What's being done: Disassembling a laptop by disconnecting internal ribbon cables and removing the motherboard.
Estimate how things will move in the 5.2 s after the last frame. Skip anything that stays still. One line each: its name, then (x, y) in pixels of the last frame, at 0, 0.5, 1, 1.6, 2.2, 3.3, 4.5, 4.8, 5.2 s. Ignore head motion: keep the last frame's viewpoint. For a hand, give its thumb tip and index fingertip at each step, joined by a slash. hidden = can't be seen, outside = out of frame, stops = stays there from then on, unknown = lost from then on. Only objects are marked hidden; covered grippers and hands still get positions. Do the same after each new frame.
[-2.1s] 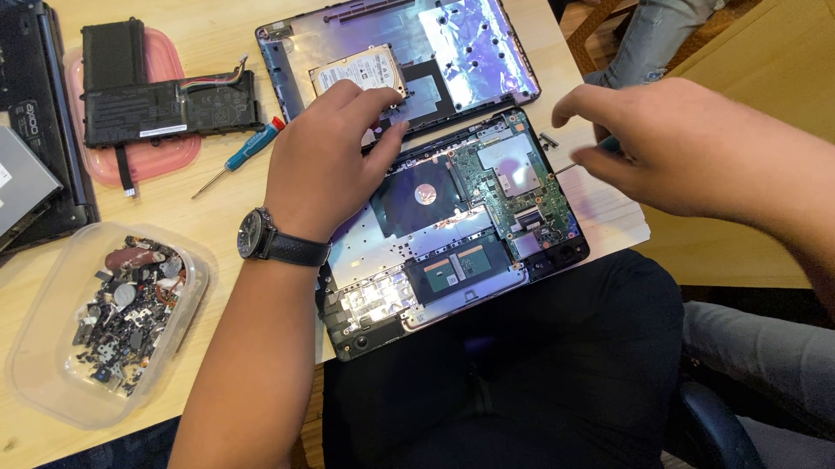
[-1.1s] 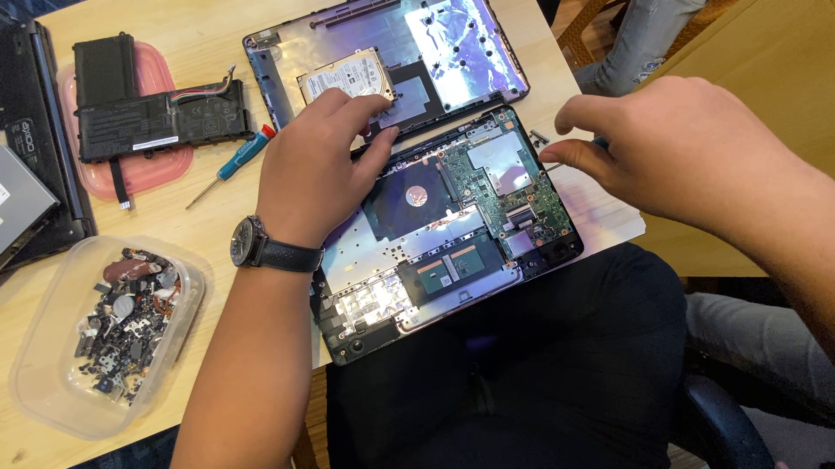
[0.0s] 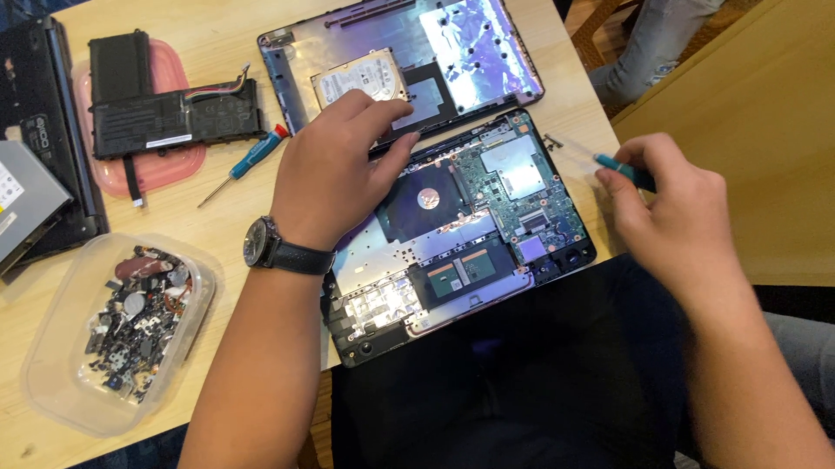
teal screwdriver with red cap: (613, 165) (580, 194) (575, 189) (458, 80) (581, 205) (500, 169) (496, 184) hidden hidden
left hand: (410, 135)/(407, 113) (404, 130)/(401, 109) (394, 125)/(391, 104) (392, 130)/(390, 104) (402, 139)/(402, 116) (406, 142)/(406, 123) (404, 143)/(404, 125) (403, 144)/(403, 124) (412, 146)/(412, 127)
right hand: (609, 175)/(622, 164) (567, 190)/(557, 178) (580, 193)/(569, 184) (442, 98)/(443, 102) (549, 189)/(567, 199) (489, 186)/(507, 183) (488, 194)/(513, 198) (481, 186)/(512, 176) (515, 190)/(521, 194)

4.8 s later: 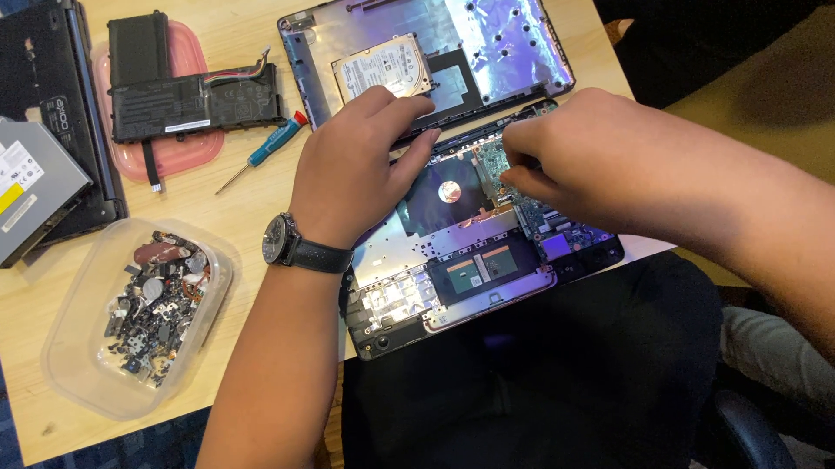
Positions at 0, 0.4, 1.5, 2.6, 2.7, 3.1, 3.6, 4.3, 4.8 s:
teal screwdriver with red cap: hidden hidden (525, 172) (536, 165) (581, 175) (596, 197) (608, 188) (558, 146) (547, 130)
left hand: (430, 133)/(430, 113) (439, 135)/(439, 116) (439, 143)/(438, 119) (451, 156)/(454, 126) (458, 163)/(465, 137) (513, 198)/(513, 160) (446, 119)/(452, 95) (445, 160)/(444, 131) (443, 161)/(441, 126)
right hand: (509, 179)/(541, 170) (545, 185)/(552, 189) (494, 200)/(526, 147) (519, 189)/(507, 148) (546, 180)/(536, 140) (598, 173)/(611, 163) (612, 163)/(625, 159) (512, 140)/(541, 148) (513, 130)/(536, 135)

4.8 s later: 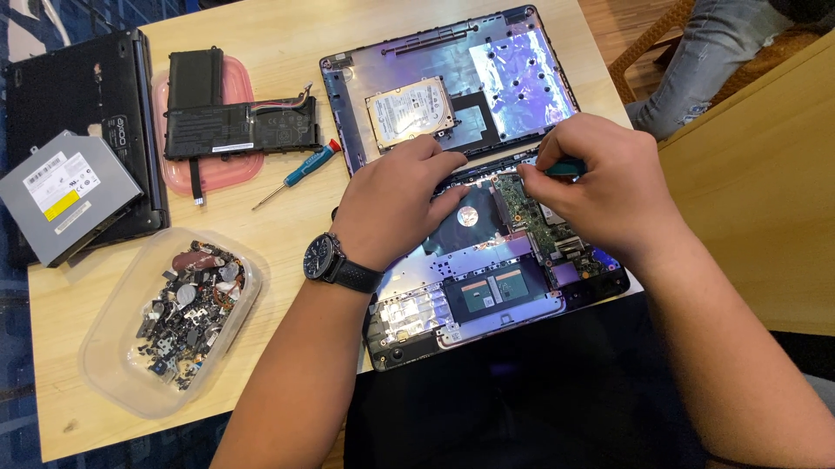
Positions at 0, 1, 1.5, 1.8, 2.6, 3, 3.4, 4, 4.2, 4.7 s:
teal screwdriver with red cap: (558, 168) (527, 140) (527, 133) (512, 158) (520, 146) (554, 158) (660, 206) (671, 210) (674, 211) (662, 219)
left hand: (461, 191)/(461, 160) (464, 191)/(460, 164) (473, 188)/(472, 171) (468, 190)/(469, 177) (477, 190)/(483, 169) (483, 188)/(490, 173) (491, 177)/(486, 175) (493, 182)/(486, 168) (474, 153)/(465, 139) (486, 152)/(482, 139)
right hand: (527, 166)/(548, 171) (499, 146)/(529, 153) (490, 141)/(519, 135) (471, 169)/(503, 127) (498, 147)/(510, 116) (519, 162)/(518, 132) (685, 183)/(686, 191) (695, 185)/(698, 186) (699, 187)/(702, 188) (630, 198)/(653, 207)

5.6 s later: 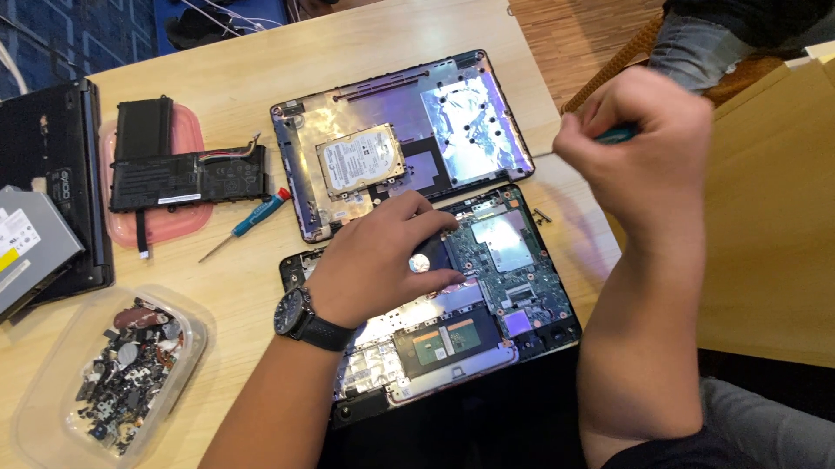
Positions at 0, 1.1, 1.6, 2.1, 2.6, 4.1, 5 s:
teal screwdriver with red cap: (608, 135) (559, 161) (545, 162) (527, 169) (534, 169) (514, 168) (536, 164)
right hand: (568, 114)/(598, 143) (519, 153)/(555, 149) (521, 177)/(516, 169) (521, 175)/(536, 192) (537, 180)/(532, 192) (520, 168)/(512, 175) (528, 185)/(511, 165)

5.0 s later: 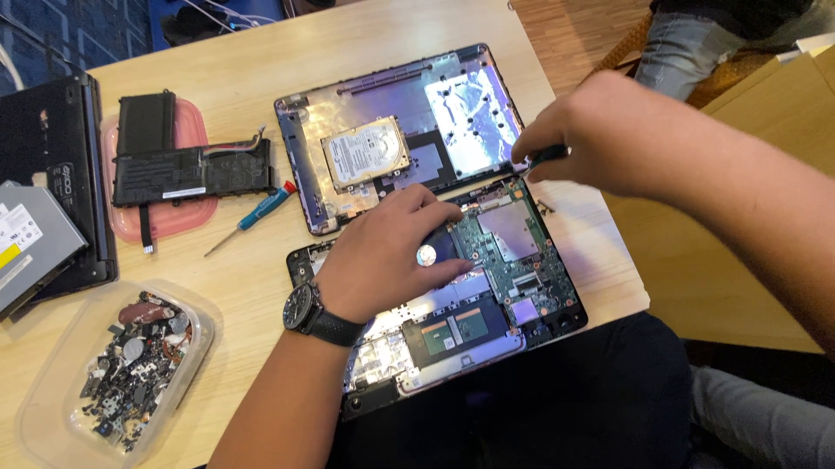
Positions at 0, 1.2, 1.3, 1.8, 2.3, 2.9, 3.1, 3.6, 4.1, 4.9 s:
teal screwdriver with red cap: (543, 155) (536, 167) (534, 170) (544, 165) (569, 162) (558, 198) (594, 212) (610, 223) (626, 229) (617, 227)
left hand: (468, 268)/(457, 221) (467, 264)/(458, 221) (468, 265)/(457, 222) (466, 266)/(457, 224) (460, 244)/(454, 206) (449, 209)/(443, 204) (408, 188)/(411, 178) (401, 193)/(403, 166) (472, 273)/(458, 208) (475, 277)/(454, 215)
right hand: (535, 175)/(518, 156) (536, 137)/(544, 128) (536, 162)/(527, 127) (518, 191)/(529, 146) (565, 178)/(556, 168) (532, 206)/(544, 198) (580, 211)/(594, 204) (595, 218)/(621, 220) (624, 214)/(650, 217) (615, 213)/(633, 222)

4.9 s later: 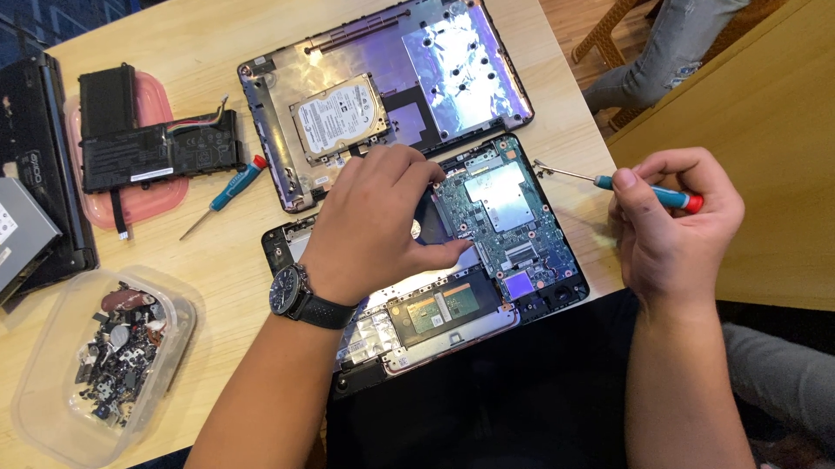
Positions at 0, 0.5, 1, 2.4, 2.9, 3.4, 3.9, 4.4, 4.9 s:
teal screwdriver with red cap: (621, 186) (622, 186) (621, 231) (611, 222) (629, 250) (573, 281) (558, 254) (562, 260) (555, 268)
left hand: (462, 249)/(436, 181) (468, 251)/(434, 177) (464, 248)/(455, 174) (514, 343)/(541, 253) (514, 347)/(530, 237) (508, 355)/(529, 243) stops
right hand: (618, 170)/(640, 178) (620, 170)/(641, 178) (613, 245)/(638, 249) (581, 250)/(566, 234) (589, 239)/(576, 224) (548, 269)/(554, 266) (541, 260)/(554, 266) (540, 271)/(558, 269) (541, 270)/(552, 272)

